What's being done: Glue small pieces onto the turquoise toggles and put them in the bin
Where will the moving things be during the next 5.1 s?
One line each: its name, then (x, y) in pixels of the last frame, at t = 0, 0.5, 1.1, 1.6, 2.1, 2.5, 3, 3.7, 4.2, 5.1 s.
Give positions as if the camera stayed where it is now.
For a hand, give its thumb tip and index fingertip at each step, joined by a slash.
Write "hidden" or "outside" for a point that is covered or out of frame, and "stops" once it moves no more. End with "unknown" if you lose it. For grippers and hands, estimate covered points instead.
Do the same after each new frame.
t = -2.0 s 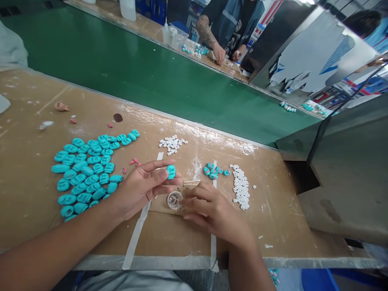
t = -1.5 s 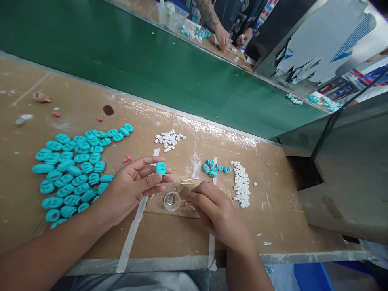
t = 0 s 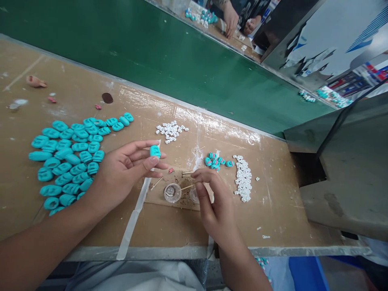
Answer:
turquoise toggle: (155, 152) (162, 160) (177, 188) (178, 190) (177, 188) (157, 154) (165, 166) (175, 185) (175, 185) (148, 144)
wooden glue toothpick: (187, 188) (190, 184) (191, 192) (190, 191) (190, 191) (178, 187) (185, 187) (190, 188) (189, 187) (178, 192)
left hand: (164, 155)/(160, 146) (170, 168)/(168, 155) (181, 197)/(186, 181) (183, 200)/(188, 181) (182, 198)/(187, 179) (163, 161)/(161, 146) (173, 175)/(169, 160) (181, 191)/(179, 179) (180, 194)/(180, 181) (156, 147)/(153, 136)
right hand: (200, 184)/(194, 188) (209, 183)/(201, 185) (210, 193)/(201, 196) (206, 193)/(197, 196) (208, 193)/(199, 195) (192, 193)/(181, 193) (199, 188)/(192, 190) (209, 192)/(200, 193) (205, 191)/(196, 192) (184, 193)/(183, 193)

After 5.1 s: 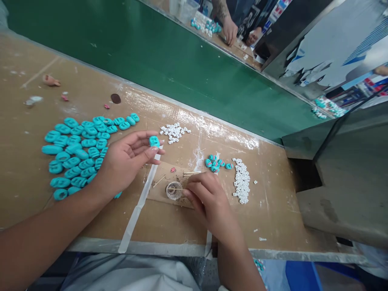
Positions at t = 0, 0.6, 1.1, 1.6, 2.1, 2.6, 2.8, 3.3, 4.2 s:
turquoise toggle: (154, 142) (127, 114) (125, 114) (124, 117) (127, 128) (129, 134) (158, 153) (166, 168) (171, 183)
small pink piece: hidden hidden hidden hidden hidden hidden (170, 163) (167, 174) hidden
left hand: (162, 145)/(159, 136) (136, 121)/(133, 106) (131, 120)/(132, 104) (128, 124)/(131, 109) (128, 130)/(136, 119) (132, 141)/(140, 123) (163, 163)/(169, 143) (170, 176)/(182, 161) (168, 187)/(181, 174)
right hand: (186, 191)/(184, 190) (162, 166)/(156, 171) (151, 159)/(152, 166) (156, 150)/(152, 153) (133, 175)/(119, 171) (148, 172)/(129, 168) (177, 168)/(173, 166) (176, 179)/(162, 178) (171, 192)/(167, 172)

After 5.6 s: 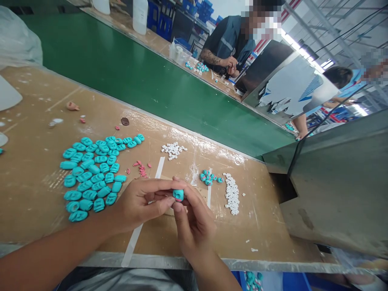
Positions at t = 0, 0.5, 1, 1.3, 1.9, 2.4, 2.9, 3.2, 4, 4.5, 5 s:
turquoise toggle: (178, 195) (178, 198) (178, 197) (179, 196) (204, 179) (208, 177) hidden hidden hidden hidden hidden
turquoise toggle: (132, 144) (132, 144) (132, 144) (132, 144) (132, 144) (132, 144) (134, 147) (140, 152) (163, 168) (164, 169) (177, 184)
wooden glue toothpick: (178, 196) (178, 196) (178, 196) (178, 196) (178, 196) (178, 196) (178, 196) (178, 196) (181, 199) (181, 200) (197, 192)
left hand: (171, 200)/(185, 189) (173, 203)/(186, 195) (172, 202)/(187, 193) (176, 200)/(188, 187) (172, 180)/(176, 167) (123, 150)/(127, 151) (133, 151)/(136, 149) (132, 149)/(136, 147) (168, 175)/(167, 167) (170, 172)/(170, 168) (180, 184)/(181, 178)
right hand: (175, 207)/(179, 185) (175, 207)/(180, 193) (177, 206)/(180, 192) (177, 206)/(179, 189) (199, 186)/(203, 178) (210, 177)/(210, 175) (198, 185)/(195, 187) (192, 193)/(191, 183) (190, 200)/(185, 206) (191, 205)/(186, 205) (209, 199)/(207, 201)

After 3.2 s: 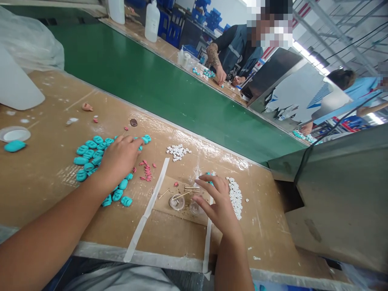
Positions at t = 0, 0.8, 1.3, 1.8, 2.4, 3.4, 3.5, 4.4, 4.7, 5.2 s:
turquoise toggle: (146, 151) (168, 168) (170, 169) (182, 182) (173, 168) (184, 189) (184, 189) (180, 177) (172, 168) (174, 170)
wooden glue toothpick: (181, 195) (183, 199) (184, 200) (200, 193) (190, 198) (192, 198) (192, 198) (192, 195) (183, 202) (189, 199)
left hand: (138, 149)/(142, 147) (172, 174)/(172, 167) (174, 172)/(174, 168) (184, 183)/(184, 179) (170, 171)/(175, 164) (186, 190)/(187, 185) (186, 190)/(188, 185) (181, 176)/(181, 171) (168, 169)/(174, 161) (171, 173)/(178, 165)
right hand: (194, 194)/(194, 184) (192, 201)/(187, 206) (193, 205)/(188, 205) (211, 201)/(209, 202) (201, 202)/(199, 207) (202, 205)/(199, 205) (201, 205)/(198, 205) (202, 203)/(198, 206) (192, 204)/(191, 217) (199, 204)/(196, 208)

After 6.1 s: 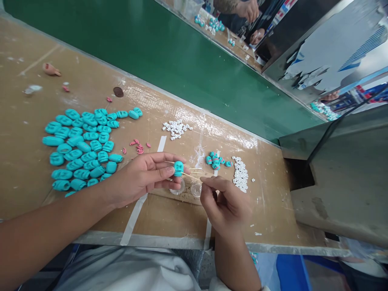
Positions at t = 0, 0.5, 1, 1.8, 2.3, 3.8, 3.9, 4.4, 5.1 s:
turquoise toggle: (178, 168) (178, 168) (165, 147) (136, 117) (136, 117) (159, 140) (159, 140) (163, 147) (159, 160)
wooden glue toothpick: (191, 176) (191, 176) (187, 180) (173, 185) (173, 185) (173, 185) (173, 185) (173, 185) hidden
small pink piece: hidden hidden hidden hidden hidden (161, 146) (162, 147) (165, 155) (156, 167)
left hand: (181, 170)/(185, 163) (182, 169)/(186, 163) (165, 148)/(167, 141) (136, 121)/(135, 114) (136, 121)/(132, 114) (163, 140)/(166, 132) (163, 143)/(167, 133) (169, 155)/(172, 141) (162, 169)/(171, 162)
right hand: (204, 185)/(199, 186) (204, 184)/(200, 186) (203, 184)/(192, 182) (190, 178)/(178, 171) (148, 149)/(153, 151) (166, 145)/(164, 150) (165, 147)/(163, 152) (171, 156)/(167, 164) (159, 174)/(152, 144)

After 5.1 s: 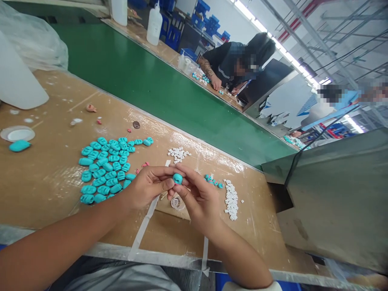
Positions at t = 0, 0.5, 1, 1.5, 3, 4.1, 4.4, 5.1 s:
turquoise toggle: (178, 179) (182, 181) (180, 185) (174, 182) (179, 217) (188, 208) (190, 210) (192, 206)
small pink piece: (175, 184) (179, 187) hidden hidden hidden (184, 208) (186, 211) (188, 207)
left hand: (181, 184)/(184, 181) (183, 184)/(189, 179) (184, 187)/(193, 177) (183, 183)/(188, 176) unknown
right hand: (176, 189)/(174, 168) (180, 191)/(185, 168) (180, 188)/(178, 174) (176, 188)/(175, 175) (181, 221)/(177, 212) (188, 212)/(189, 196) (186, 214)/(191, 200) (189, 211)/(188, 202)

